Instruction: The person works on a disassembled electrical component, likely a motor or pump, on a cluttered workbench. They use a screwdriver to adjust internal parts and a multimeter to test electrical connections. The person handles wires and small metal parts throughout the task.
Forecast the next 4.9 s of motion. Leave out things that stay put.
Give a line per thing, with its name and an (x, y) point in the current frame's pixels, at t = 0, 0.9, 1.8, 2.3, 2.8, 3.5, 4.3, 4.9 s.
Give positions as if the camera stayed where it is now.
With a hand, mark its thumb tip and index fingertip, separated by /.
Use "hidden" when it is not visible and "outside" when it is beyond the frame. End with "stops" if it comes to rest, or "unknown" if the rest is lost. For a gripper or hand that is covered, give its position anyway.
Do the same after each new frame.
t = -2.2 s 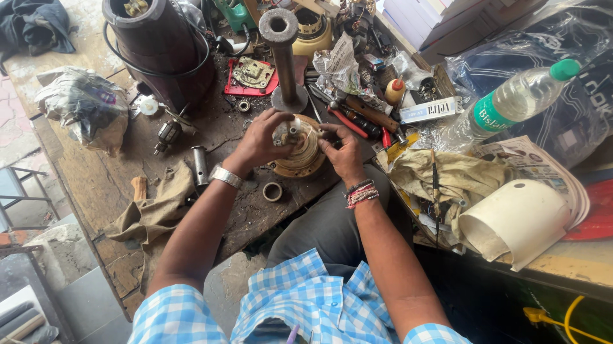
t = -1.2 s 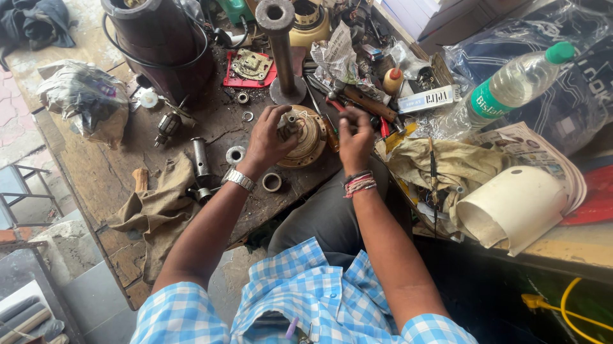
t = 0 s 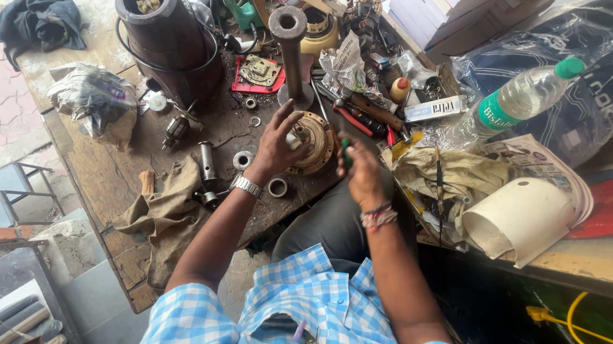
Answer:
small green-handled screwdriver: (346, 148) (320, 157) (311, 150) (312, 154) (355, 122) (336, 122) stops
left hand: (309, 148)/(302, 112) (308, 152)/(305, 125) (303, 154)/(304, 131) (303, 152)/(303, 130) (295, 156)/(275, 121) (287, 147)/(289, 122) (300, 141)/(287, 114) (295, 148)/(292, 116)
right hand: (351, 151)/(342, 139) (315, 159)/(319, 147) (310, 160)/(311, 146) (316, 156)/(313, 150) (348, 126)/(355, 117) (307, 148)/(311, 131) (326, 137)/(328, 124) (320, 148)/(310, 139)

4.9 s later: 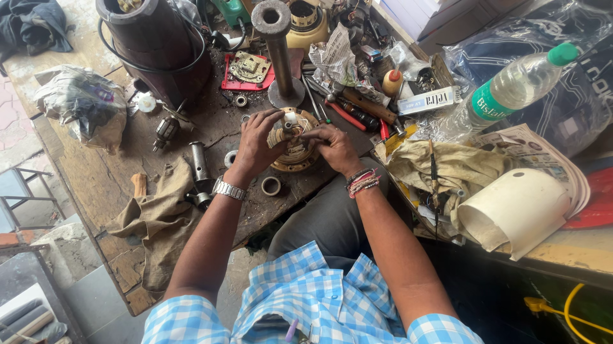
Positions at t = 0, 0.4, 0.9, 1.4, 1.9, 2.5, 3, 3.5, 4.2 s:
left hand: (287, 145)/(283, 113) (287, 145)/(283, 112) (283, 142)/(276, 111) (292, 145)/(284, 111) (308, 130)/(312, 126) (307, 130)/(311, 123) (305, 127)/(308, 130) (310, 131)/(313, 134) (309, 131)/(310, 132)
right hand: (314, 144)/(302, 135) (310, 143)/(309, 136) (298, 130)/(299, 128) (313, 130)/(313, 126) (321, 127)/(330, 120) (316, 129)/(319, 121) (326, 127)/(324, 133) (319, 130)/(317, 132) (318, 128)/(316, 130)

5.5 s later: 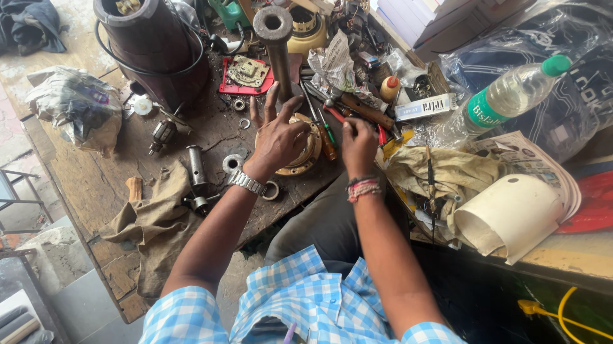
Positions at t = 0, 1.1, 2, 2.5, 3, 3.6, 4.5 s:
red-handled pliers: (335, 113) (331, 90) (331, 144) (318, 150) (321, 149) (327, 147) (367, 99)
left hand: (304, 137)/(307, 137) (308, 131)/(306, 130) (307, 125)/(306, 122) (309, 126)/(309, 120) (308, 126)/(310, 120) (310, 131)/(311, 126) (288, 151)/(276, 115)
right hand: (345, 125)/(344, 123) (334, 98)/(334, 101) (317, 164)/(324, 147) (313, 169)/(316, 151) (312, 163)/(315, 154) (314, 157)/(319, 154) (345, 128)/(341, 125)

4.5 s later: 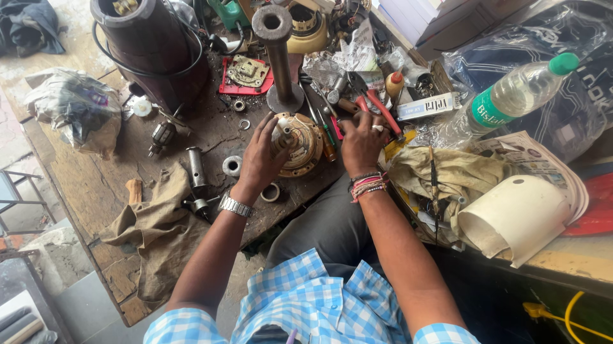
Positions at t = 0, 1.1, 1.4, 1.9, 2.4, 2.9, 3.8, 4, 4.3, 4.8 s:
small green-handled screwdriver: (327, 129) (339, 126) (337, 144) (319, 159) (314, 158) stops
left hand: (289, 152)/(276, 116) (291, 149)/(293, 120) (292, 144)/(288, 115) stops
right hand: (346, 128)/(342, 125) (344, 128)/(345, 119) (340, 147)/(340, 142) (317, 161)/(321, 153) (315, 159)/(314, 156) (315, 155)/(312, 162) (315, 156)/(313, 161) (321, 152)/(314, 152) (322, 154)/(323, 145) (320, 155)/(324, 141)

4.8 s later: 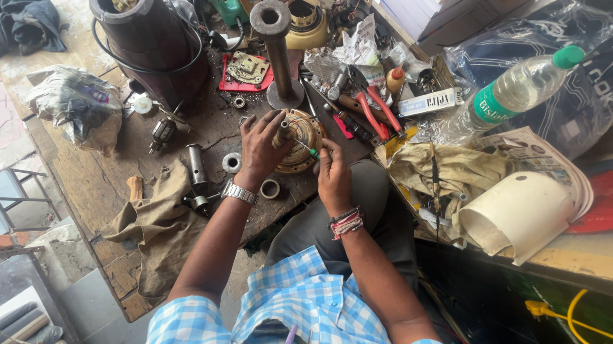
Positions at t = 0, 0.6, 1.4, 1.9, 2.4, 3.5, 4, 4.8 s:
right hand: (320, 151)/(324, 137) (315, 156)/(329, 137) (316, 155)/(328, 137) (318, 151)/(320, 142) (324, 155)/(325, 145) (310, 150)/(298, 139) (308, 145)/(301, 136) (312, 149)/(301, 138)

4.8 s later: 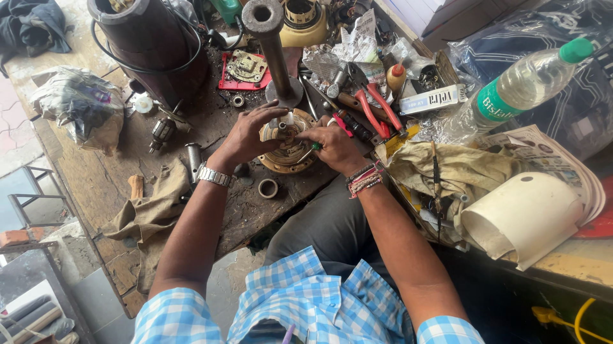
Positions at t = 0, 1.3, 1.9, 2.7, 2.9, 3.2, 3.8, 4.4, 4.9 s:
small green-handled screwdriver: (314, 147) (307, 146) (305, 146) (307, 144) (306, 145) (303, 147) (297, 149) stops
left hand: (281, 145)/(286, 111) (284, 145)/(283, 111) (281, 146)/(282, 112) (277, 146)/(283, 110) (277, 146)/(282, 110) (274, 146)/(283, 111) stops
right hand: (311, 149)/(299, 137) (300, 143)/(295, 134) (298, 144)/(293, 134) (298, 142)/(293, 131) (299, 143)/(293, 131) (295, 142)/(292, 135) (288, 145)/(287, 137) stops

